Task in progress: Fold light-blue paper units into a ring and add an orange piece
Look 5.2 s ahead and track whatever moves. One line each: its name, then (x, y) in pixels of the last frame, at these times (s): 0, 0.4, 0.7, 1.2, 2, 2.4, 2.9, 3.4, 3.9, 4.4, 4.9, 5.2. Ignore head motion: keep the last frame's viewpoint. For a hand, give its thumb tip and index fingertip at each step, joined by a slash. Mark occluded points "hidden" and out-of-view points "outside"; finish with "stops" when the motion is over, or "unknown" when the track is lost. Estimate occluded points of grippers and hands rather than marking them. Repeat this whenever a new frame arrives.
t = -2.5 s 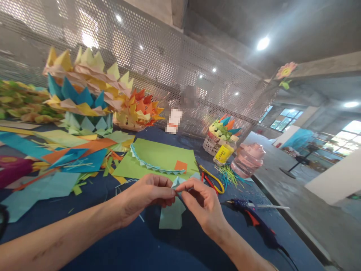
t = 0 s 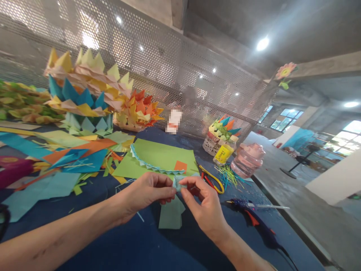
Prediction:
left hand: (180, 191)/(172, 197) (180, 191)/(174, 196) (179, 193)/(173, 200) (181, 191)/(174, 202) (179, 185)/(173, 189) (180, 187)/(178, 185) (179, 190)/(172, 197) (178, 193)/(172, 197) (180, 190)/(178, 200) stops
right hand: (182, 189)/(180, 185) (182, 190)/(178, 187) (181, 191)/(177, 192) (183, 193)/(178, 195) (182, 191)/(183, 185) (181, 193)/(176, 186) (181, 191)/(178, 184) (181, 191)/(178, 188) (180, 191)/(178, 191) (182, 191)/(181, 186) (180, 191)/(177, 192) (180, 194)/(175, 193)

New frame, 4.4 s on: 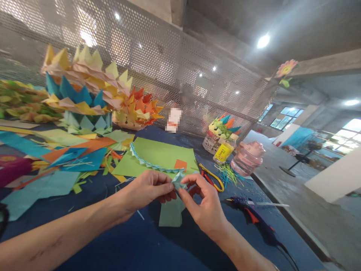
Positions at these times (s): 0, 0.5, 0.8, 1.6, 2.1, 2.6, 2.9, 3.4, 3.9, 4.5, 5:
small folded light-blue paper unit: (179, 182) (179, 181) (179, 181) (180, 182) (176, 190) (180, 181) (180, 180) (179, 183) stops
left hand: (180, 186)/(178, 195) (179, 190)/(178, 198) (178, 188)/(177, 196) (180, 191)/(175, 197) (180, 182)/(176, 186) (178, 183)/(176, 185) (179, 182)/(176, 186) (183, 185)/(181, 184) (181, 186)/(179, 183) (183, 184)/(181, 181) (181, 180)/(177, 186)
right hand: (182, 190)/(181, 184) (180, 189)/(177, 190) (180, 192)/(175, 191) (177, 189)/(183, 175) (175, 196)/(179, 178) (184, 182)/(187, 172) (184, 179)/(182, 183) (181, 182)/(180, 184) (184, 179)/(182, 183) (183, 181)/(182, 185) (182, 184)/(184, 189)

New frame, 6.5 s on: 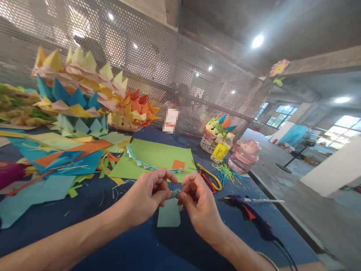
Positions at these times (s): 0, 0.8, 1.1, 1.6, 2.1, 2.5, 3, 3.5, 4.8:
small folded light-blue paper unit: (176, 193) (175, 185) (176, 185) (176, 185) (176, 186) (176, 191) (176, 190) (176, 186) (174, 197)
left hand: (174, 192)/(176, 184) (176, 187)/(174, 187) (175, 186)/(172, 184) (174, 186)/(172, 186) (175, 187)/(173, 186) (176, 192)/(176, 188) (180, 186)/(174, 191) (174, 186)/(176, 184) (168, 197)/(164, 202)
right hand: (177, 191)/(182, 185) (178, 186)/(179, 185) (177, 188)/(179, 184) (177, 187)/(179, 186) (177, 188)/(178, 189) (178, 190)/(179, 190) (178, 191)/(177, 192) (179, 184)/(176, 182) (176, 197)/(177, 202)

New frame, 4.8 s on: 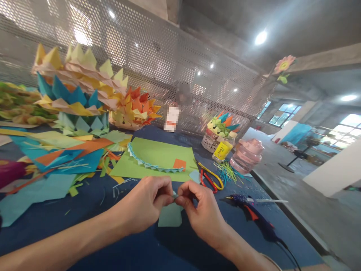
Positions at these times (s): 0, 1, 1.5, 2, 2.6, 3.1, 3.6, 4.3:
small folded light-blue paper unit: (175, 196) (181, 191) stops
curved chain of light-blue paper units: (150, 166) (150, 166) (148, 167) (148, 166) (145, 167) (141, 173) (148, 166) (153, 167)
dark blue hot glue gun: (251, 209) (251, 209) (249, 206) (253, 210) (251, 211) (245, 182) (225, 189) (219, 196)
left hand: (169, 196)/(165, 202) (170, 174)/(172, 175) (179, 172)/(182, 170) (173, 171)/(184, 171) (173, 172)/(183, 172) (179, 181)/(181, 179) (179, 181)/(178, 187) (181, 185)/(180, 191)
right hand: (177, 196)/(178, 202) (189, 186)/(185, 190) (259, 206)/(256, 208) (260, 219)/(269, 229) (261, 218)/(256, 215) (236, 189)/(238, 196) (216, 196)/(221, 203) (217, 200)/(217, 205)

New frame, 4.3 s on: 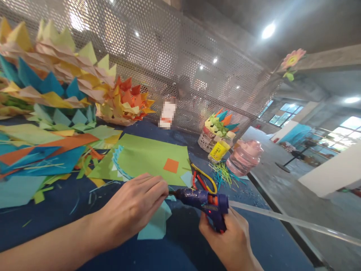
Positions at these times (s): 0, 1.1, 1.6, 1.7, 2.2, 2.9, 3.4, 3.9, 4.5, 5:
small folded light-blue paper unit: (171, 198) (171, 198) (171, 198) (171, 198) (171, 198) (168, 191) (183, 185) (179, 185) (169, 186) (166, 187)
curved chain of light-blue paper units: (126, 176) (124, 173) (113, 172) (112, 172) (110, 172) (106, 169) (111, 173) stops
dark blue hot glue gun: (210, 205) (216, 203) (256, 203) (260, 205) (250, 215) stops
left hand: (166, 193)/(166, 199) (166, 190)/(164, 195) (161, 181)/(159, 187) (159, 180)/(159, 186) (158, 182)/(158, 186) (155, 177)/(155, 181) (157, 181)/(158, 184) (158, 183)/(157, 186) (158, 183)/(157, 189) (157, 184)/(158, 189)
right hand: (207, 210)/(207, 215) (216, 210)/(214, 215) (256, 210)/(255, 219) (258, 213)/(257, 219) (211, 201)/(205, 202) (173, 192)/(174, 192) (175, 182)/(173, 181) (173, 184)/(170, 184) (172, 186)/(168, 187) (171, 188)/(170, 183)

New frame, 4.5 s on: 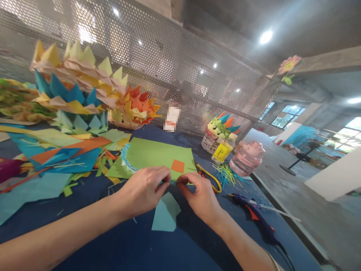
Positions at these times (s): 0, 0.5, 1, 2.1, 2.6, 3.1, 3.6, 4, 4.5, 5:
curved chain of light-blue paper units: (131, 169) (132, 168) (134, 168) (138, 160) stops
light-blue paper square: hidden hidden hidden (165, 215) (164, 212) (169, 200) (177, 189) (175, 172) (180, 175) (180, 177)
left hand: (168, 180)/(168, 185) (168, 181)/(168, 186) (172, 183)/(178, 181) (165, 174)/(172, 174) (162, 169)/(171, 170) (168, 173)/(173, 172) (178, 184)/(170, 184) (175, 172)/(168, 174) (181, 174)/(178, 179) (181, 179)/(177, 184)
right hand: (180, 184)/(177, 184) (180, 185)/(178, 180) (175, 188)/(176, 187) (178, 184)/(174, 186) (163, 227)/(170, 203) (169, 205)/(171, 196) (170, 192)/(176, 185) (186, 183)/(184, 165) (182, 178)/(185, 183) (182, 177)/(187, 175)

